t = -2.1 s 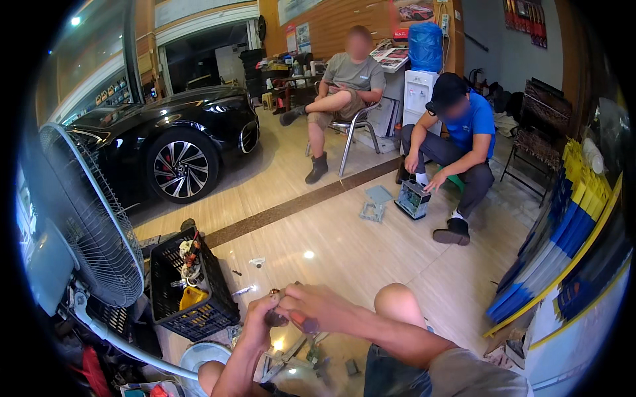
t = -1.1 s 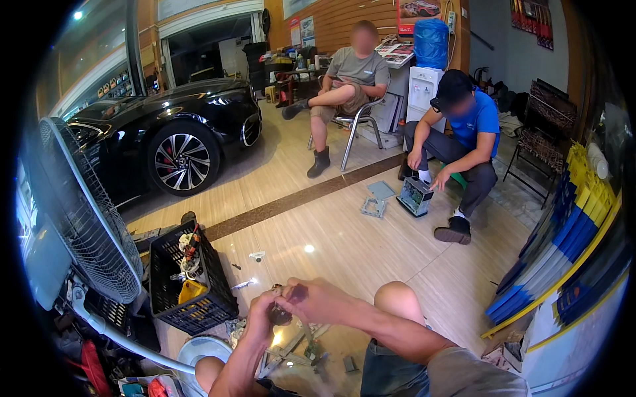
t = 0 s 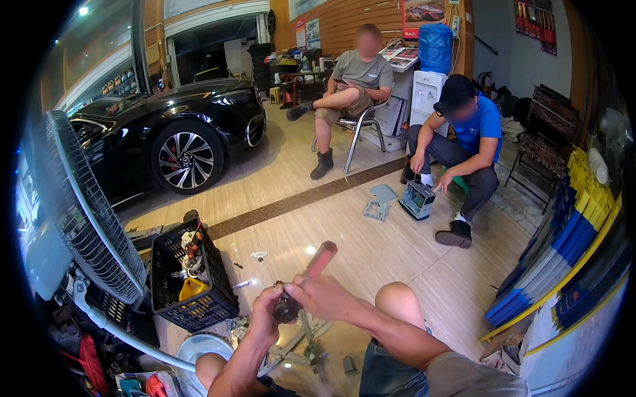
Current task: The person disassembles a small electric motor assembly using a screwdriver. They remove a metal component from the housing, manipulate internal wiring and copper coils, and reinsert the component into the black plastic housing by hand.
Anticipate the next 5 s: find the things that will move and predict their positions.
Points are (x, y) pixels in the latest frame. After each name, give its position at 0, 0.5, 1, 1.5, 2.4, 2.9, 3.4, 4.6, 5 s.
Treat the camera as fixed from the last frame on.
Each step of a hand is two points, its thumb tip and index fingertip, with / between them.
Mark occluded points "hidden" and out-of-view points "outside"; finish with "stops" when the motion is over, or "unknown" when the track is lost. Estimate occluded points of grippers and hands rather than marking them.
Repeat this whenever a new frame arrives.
red-handled screwdriver: (312, 270) (314, 267) (315, 267) (305, 266) (308, 277) (298, 263) (308, 260) (310, 260) (311, 253)
right hand: (288, 287)/(300, 292) (290, 283)/(300, 288) (289, 281)/(299, 287) (287, 282)/(295, 285) (285, 290)/(287, 289) (282, 278)/(290, 284) (289, 273)/(297, 284) (290, 273)/(296, 286) (289, 267)/(293, 279)

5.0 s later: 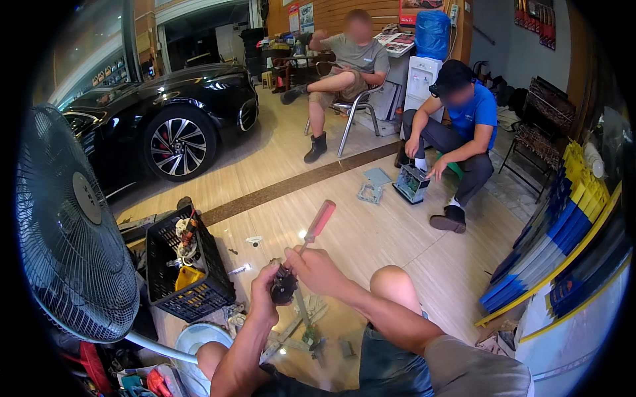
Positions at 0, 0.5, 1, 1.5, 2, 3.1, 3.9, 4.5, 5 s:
red-handled screwdriver: (310, 236) (312, 235) (307, 233) (304, 231) (308, 234) (328, 211) (299, 246) (299, 247) (308, 241)
black motor assembly with copper coils: (282, 285) (280, 283) (283, 286) (291, 290) (293, 292) (299, 287) (285, 274) (291, 282) (289, 283)
left hand: (274, 264)/(292, 267) (273, 263)/(286, 266) (279, 268)/(290, 273) (284, 272)/(297, 277) (287, 274)/(300, 278) (293, 273)/(305, 278) (296, 274)/(297, 263) (309, 288)/(303, 268) (307, 294)/(300, 266)
right hand: (289, 251)/(292, 264) (289, 252)/(288, 253) (292, 254)/(288, 251) (295, 257)/(291, 261) (296, 259)/(291, 263) (315, 236)/(303, 237) (297, 255)/(294, 259) (301, 267)/(295, 260) (297, 272)/(299, 264)

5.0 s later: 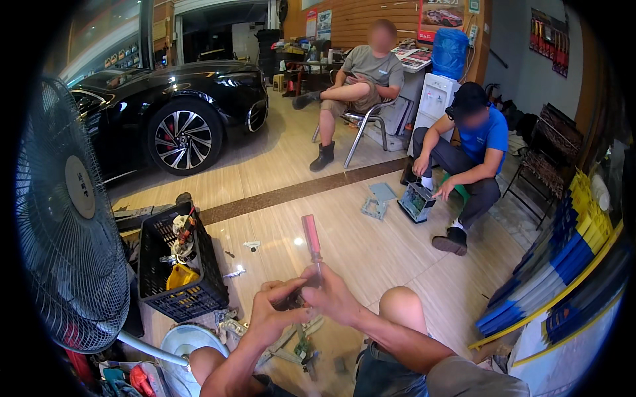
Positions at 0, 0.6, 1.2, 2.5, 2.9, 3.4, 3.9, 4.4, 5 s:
red-handled screwdriver: (316, 256) (314, 253) (315, 249) (296, 259) (454, 260) (504, 271) (353, 253) (299, 290) (298, 287)
black motor assembly with copper coils: (292, 298) (292, 294) (297, 288) (297, 308) (277, 297) (272, 291) (261, 303) (250, 314) (279, 296)
left hand: (312, 311)/(306, 281) (310, 303)/(312, 284) (303, 288)/(305, 273) (286, 277)/(313, 292) (263, 269)/(292, 288) (260, 269)/(286, 285) (246, 282)/(273, 300) (233, 291)/(260, 308) (264, 269)/(281, 285)
right hand: (303, 288)/(303, 278) (303, 278)/(304, 276) (301, 267)/(301, 273) (296, 280)/(294, 279) (437, 265)/(406, 267) (490, 276)/(459, 276) (343, 261)/(340, 270) (303, 299)/(310, 301) (306, 297)/(305, 290)

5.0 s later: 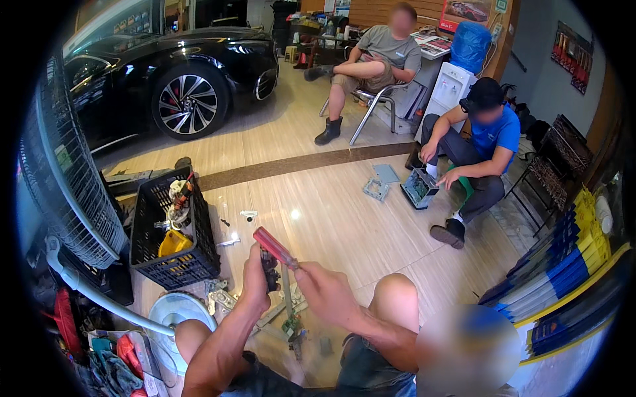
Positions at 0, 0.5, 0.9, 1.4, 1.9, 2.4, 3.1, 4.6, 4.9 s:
red-handled screwdriver: (290, 262) (329, 238) (307, 256) (385, 288) (298, 261) (369, 225) (375, 249) (371, 270) (367, 263)
black motor assembly with copper coils: (269, 270) (263, 239) (265, 243) (263, 243) (260, 250) (279, 265) (295, 282) (296, 288) (296, 290)
left hand: (256, 240)/(272, 258) (257, 226)/(268, 242) (258, 228)/(270, 246) (252, 227)/(266, 241) (252, 231)/(267, 245) (269, 235)/(292, 258) (298, 253)/(319, 271) (305, 261)/(320, 283) (305, 264)/(321, 281)
right hand: (298, 274)/(298, 266) (324, 259)/(318, 256) (317, 275)/(311, 268) (354, 294)/(338, 285) (306, 277)/(306, 284) (359, 236)/(345, 255) (354, 262)/(334, 255) (324, 283)/(320, 276) (321, 281)/(316, 276)

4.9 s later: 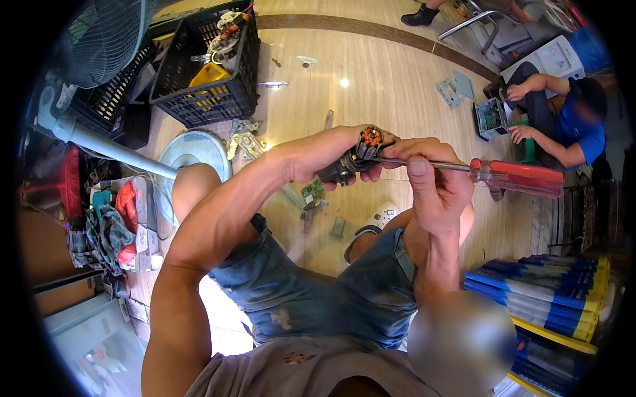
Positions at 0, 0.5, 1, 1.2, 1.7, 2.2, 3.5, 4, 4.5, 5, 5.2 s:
red-handled screwdriver: (477, 170) (475, 185) (465, 173) (465, 167) (461, 129) (481, 141) (459, 132) (400, 141) (480, 159) (486, 109) (515, 112)
black motor assembly with copper coils: (356, 159) (359, 159) (357, 163) (358, 164) (357, 167) (358, 165) (352, 164) (346, 165) (403, 144) (359, 118) (356, 112)
left hand: (383, 130)/(389, 159) (383, 133)/(387, 159) (380, 143)/(384, 165) (385, 139)/(384, 173) (387, 143)/(383, 173) (392, 136)/(382, 171) (382, 136)/(375, 172) (362, 116)/(371, 161) (403, 161)/(413, 159) (389, 149)/(390, 137) (379, 141)/(375, 127)
right hand: (409, 162)/(406, 152) (401, 167)/(399, 159) (397, 165)/(396, 153) (398, 161)/(396, 155) (406, 141)/(395, 147) (430, 136)/(409, 137) (416, 131)/(396, 140) (391, 120)/(376, 110) (451, 117)/(440, 100) (440, 65)/(410, 66) (475, 78)/(438, 71)

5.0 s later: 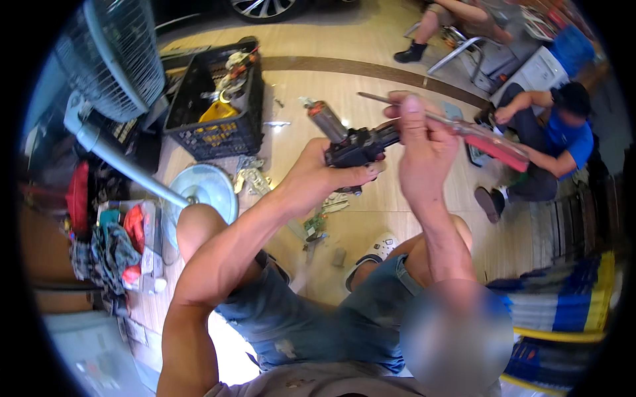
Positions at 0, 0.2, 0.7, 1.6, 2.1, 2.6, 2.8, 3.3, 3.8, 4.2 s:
red-handled screwdriver: (457, 127) (483, 125) (490, 121) (473, 139) (490, 164) (470, 155) (448, 159) (403, 157) (425, 116) (386, 112)
black motor assembly with copper coils: (354, 146) (352, 143) (363, 155) (358, 156) (363, 153) (360, 158) (355, 156) (344, 155) (359, 159) (344, 178)
left hand: (380, 171)/(381, 162) (372, 165)/(369, 155) (382, 178)/(383, 161) (378, 175)/(383, 159) (386, 174)/(386, 158) (384, 178)/(380, 164) (374, 176)/(371, 165) (366, 175)/(363, 166) (367, 182)/(380, 147) (341, 133)/(375, 164)
right hand: (414, 96)/(393, 100) (445, 103)/(416, 102) (448, 128)/(426, 120) (399, 142)/(397, 137) (426, 159)/(414, 134) (403, 155)/(397, 141) (381, 154)/(382, 143) (371, 160)/(369, 153) (392, 131)/(386, 132) (372, 139)/(374, 142)

